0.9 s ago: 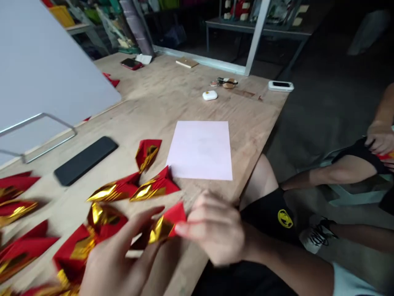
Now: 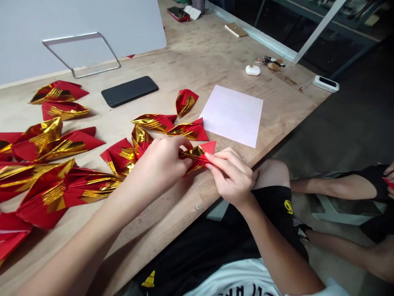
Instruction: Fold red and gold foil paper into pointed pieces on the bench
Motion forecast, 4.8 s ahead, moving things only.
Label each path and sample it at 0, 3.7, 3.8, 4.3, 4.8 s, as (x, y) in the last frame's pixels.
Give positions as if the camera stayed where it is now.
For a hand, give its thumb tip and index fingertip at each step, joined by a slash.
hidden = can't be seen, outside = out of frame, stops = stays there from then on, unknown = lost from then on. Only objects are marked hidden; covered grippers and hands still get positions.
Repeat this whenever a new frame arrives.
red and gold folded foil piece: (196, 157) (201, 150) (199, 150) (202, 147) (202, 147)
left hand: (190, 160)/(192, 154) (170, 158)/(172, 157) (178, 155)/(178, 164) (185, 145)/(182, 155) (183, 146)/(172, 161)
right hand: (211, 163)/(203, 156) (221, 155)/(219, 146) (221, 157)/(219, 145) (219, 156)/(216, 144) (220, 157)/(215, 145)

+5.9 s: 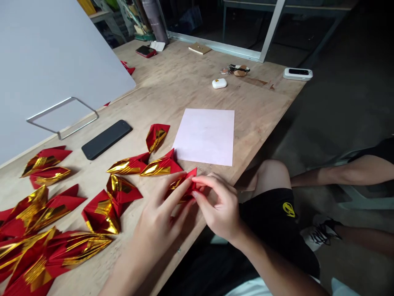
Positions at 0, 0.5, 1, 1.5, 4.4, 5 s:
red and gold folded foil piece: (183, 186) (164, 200) (162, 204) (166, 208) (163, 205) (163, 206)
left hand: (187, 197)/(194, 179) (174, 211)/(175, 194) (173, 211)/(173, 190) (178, 210)/(174, 189) stops
right hand: (200, 189)/(192, 181) (182, 202)/(169, 195) (180, 204)/(162, 194) (180, 201)/(165, 200) unknown

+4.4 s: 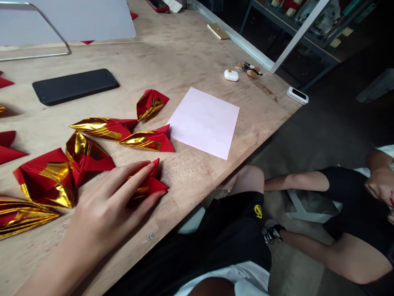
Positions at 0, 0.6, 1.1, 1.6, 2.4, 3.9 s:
red and gold folded foil piece: (145, 184) (145, 185) (98, 159) (118, 157) (127, 161) (124, 162)
red and gold folded foil piece: (148, 140) (148, 140) (150, 141) (154, 141) (155, 149) (158, 148)
left hand: (158, 191)/(157, 168) (159, 191)/(159, 166) (124, 161)/(115, 133) (140, 166)/(138, 139) (142, 166)/(143, 145) (139, 166)/(142, 146)

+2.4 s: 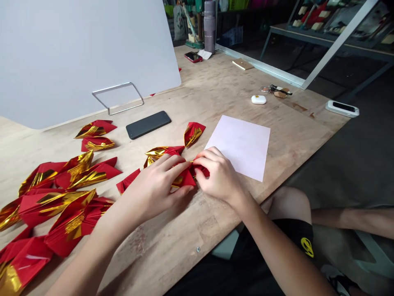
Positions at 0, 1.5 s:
right hand: (200, 167)/(192, 167) (203, 170)/(200, 175)

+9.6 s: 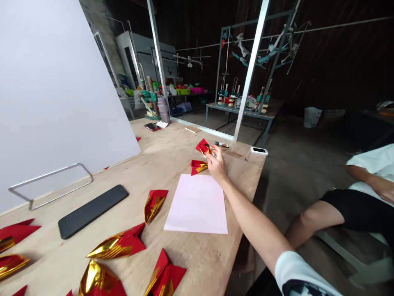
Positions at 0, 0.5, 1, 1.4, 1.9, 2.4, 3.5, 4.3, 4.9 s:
red and gold folded foil piece: (164, 278) (164, 278) (164, 278) (164, 278) (168, 293) outside (184, 267) (187, 270) (187, 266)
red and gold folded foil cone: (204, 148) (208, 144) (209, 149) (195, 152) (211, 255) (216, 257) (220, 239) (208, 265) (204, 267)
right hand: (208, 155)/(203, 155) (209, 153)/(207, 149) (211, 154)/(212, 152) (199, 157)/(203, 157) (224, 255)/(216, 238) (260, 225)/(246, 199) (223, 246)/(220, 220) (203, 273)/(192, 251) (199, 274)/(196, 259)

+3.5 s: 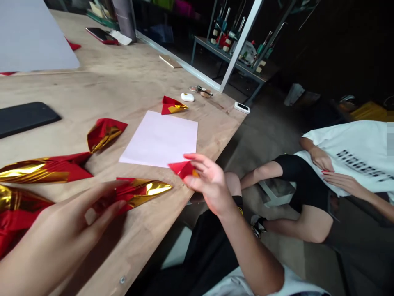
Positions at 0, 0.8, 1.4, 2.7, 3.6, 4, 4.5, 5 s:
red and gold folded foil piece: (139, 192) (142, 195) (142, 191) (144, 196) (129, 194) (130, 194) (126, 198) (127, 198)
red and gold folded foil cone: (184, 170) (167, 191) (163, 193) (165, 204) (163, 189) (162, 192) (155, 189) (151, 189)
left hand: (127, 193)/(129, 184) (131, 203)/(149, 194) (134, 201)/(144, 199) (136, 202)/(142, 201) (134, 210)/(144, 206) (134, 209)/(145, 207) (132, 204)/(141, 208) (132, 203)/(139, 208)
right hand: (187, 175)/(188, 156) (161, 197)/(151, 180) (157, 198)/(155, 186) (167, 211)/(159, 197) (159, 192)/(158, 179) (160, 198)/(156, 186) (155, 193)/(147, 182) (155, 193)/(142, 186)

